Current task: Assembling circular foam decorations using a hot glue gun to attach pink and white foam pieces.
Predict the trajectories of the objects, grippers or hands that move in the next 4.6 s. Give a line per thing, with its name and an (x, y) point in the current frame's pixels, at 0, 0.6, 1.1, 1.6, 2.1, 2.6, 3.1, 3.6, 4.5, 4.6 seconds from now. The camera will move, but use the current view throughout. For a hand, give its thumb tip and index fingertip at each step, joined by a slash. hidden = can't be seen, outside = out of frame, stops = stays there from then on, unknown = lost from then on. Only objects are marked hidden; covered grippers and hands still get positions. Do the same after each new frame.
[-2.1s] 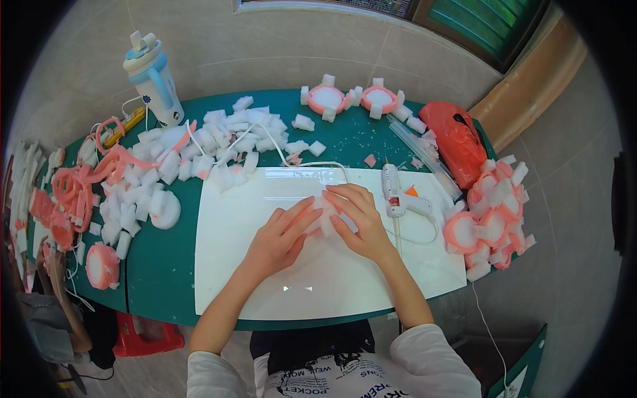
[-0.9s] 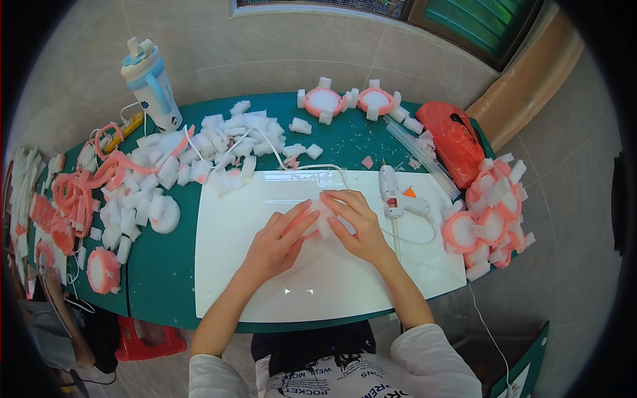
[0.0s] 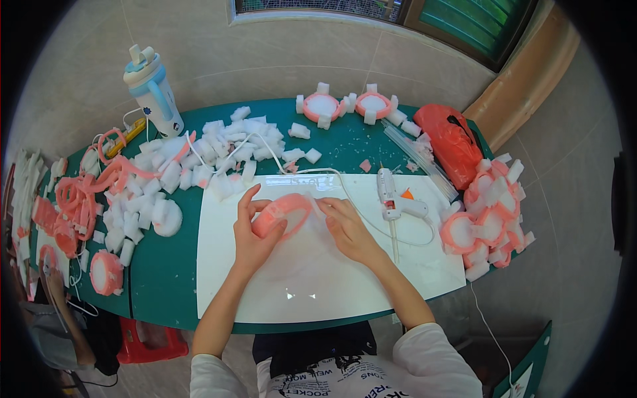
pink foam ring with white center: (283, 216) (314, 210) (308, 212) stops
white hot glue gun: (393, 200) (393, 200) (393, 200) (393, 200) (393, 200) (393, 200) (393, 200) (391, 192) (373, 234) (372, 234)
left hand: (284, 224)/(261, 187) (313, 222)/(330, 188) (301, 232)/(297, 196) (297, 235)/(291, 217) (291, 221)/(287, 205) (292, 224)/(288, 207) (295, 220)/(289, 198) (298, 216)/(296, 190) (300, 220)/(296, 198) (300, 221)/(296, 199)
right hand: (327, 220)/(320, 201) (326, 223)/(322, 202) (325, 222)/(325, 201) (326, 221)/(324, 203) (322, 223)/(325, 204) (325, 216)/(321, 195) (385, 187)/(390, 160) (407, 205)/(408, 185) (362, 257)/(362, 247) (358, 258)/(360, 250)

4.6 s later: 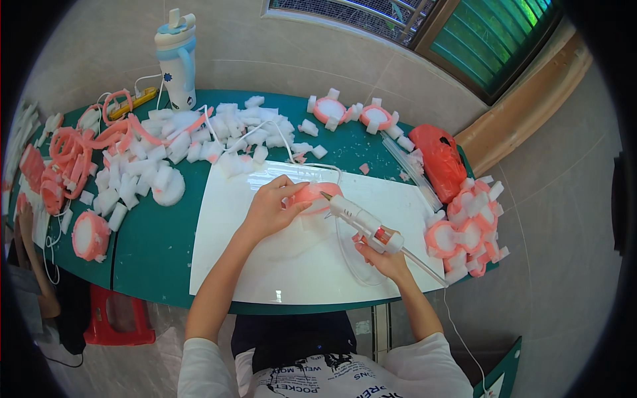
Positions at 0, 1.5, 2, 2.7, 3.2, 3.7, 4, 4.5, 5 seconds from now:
pink foam ring with white center: (314, 197) (314, 197) (322, 194) (318, 194) (330, 191) (324, 192) (320, 192) (307, 194) (304, 195)
white hot glue gun: (370, 226) (372, 222) (398, 218) (387, 186) stops
white foam block: hidden hidden hidden hidden hidden (170, 135) (229, 122) (331, 182) (324, 187)
right hand: (356, 247)/(358, 240) (366, 248)/(366, 245) (390, 230)/(393, 216) (381, 151)/(373, 140) (176, 144)/(171, 144) (181, 136)/(178, 129) (238, 125)/(235, 104) (344, 199)/(340, 179) (334, 204)/(329, 185)

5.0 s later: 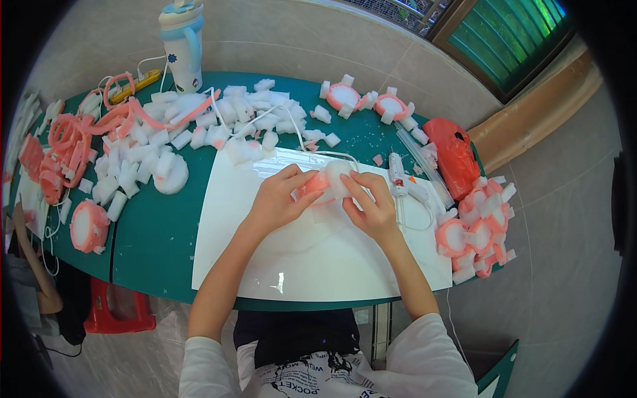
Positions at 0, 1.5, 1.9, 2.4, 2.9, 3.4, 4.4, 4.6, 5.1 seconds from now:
left hand: (317, 194)/(315, 175) (318, 197)/(317, 178) (313, 199)/(313, 179) (314, 198)/(314, 177) (325, 210)/(323, 171) (325, 207)/(321, 171) (314, 197)/(306, 182) stops
right hand: (347, 198)/(345, 178) (345, 200)/(342, 182) (339, 198)/(340, 184) (337, 199)/(346, 169) (336, 202)/(343, 169) (343, 198)/(341, 169) (336, 206)/(337, 177) (337, 204)/(335, 176) (341, 199)/(339, 167)

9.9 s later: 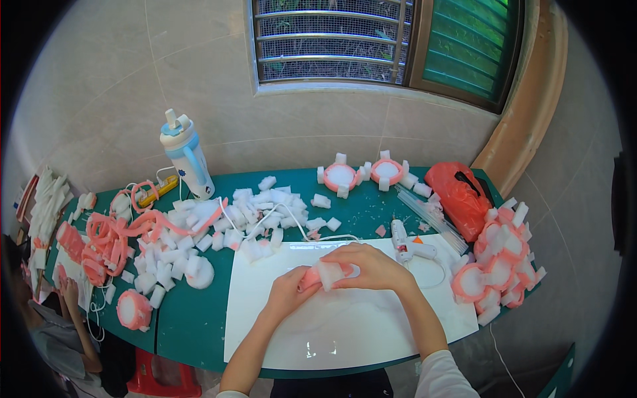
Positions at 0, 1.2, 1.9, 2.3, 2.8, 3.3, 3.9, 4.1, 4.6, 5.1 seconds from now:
left hand: (320, 287)/(312, 276) (320, 286)/(313, 273) (321, 285)/(314, 270) (320, 284)/(314, 270) (320, 284)/(313, 269) (321, 283)/(314, 263) (322, 291)/(314, 256) (327, 294)/(317, 259) (324, 289)/(314, 261) (320, 290)/(311, 262)

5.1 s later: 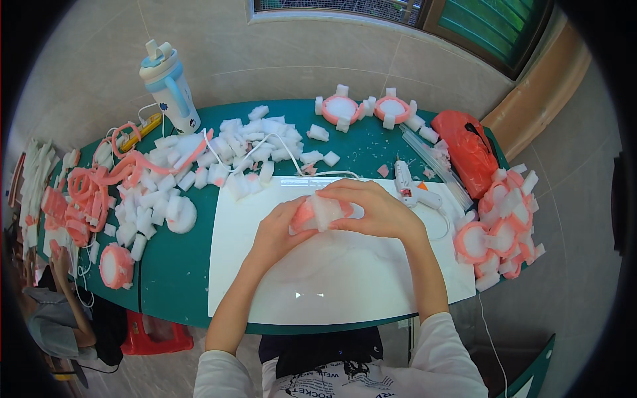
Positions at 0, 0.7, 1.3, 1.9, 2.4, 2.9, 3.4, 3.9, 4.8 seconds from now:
right hand: (334, 228)/(320, 195) (327, 231)/(320, 199) (328, 234)/(320, 202) (327, 233)/(320, 196) (324, 234)/(318, 203) (328, 235)/(318, 210) (328, 238)/(319, 212) (328, 234)/(319, 210) (325, 232)/(309, 206)

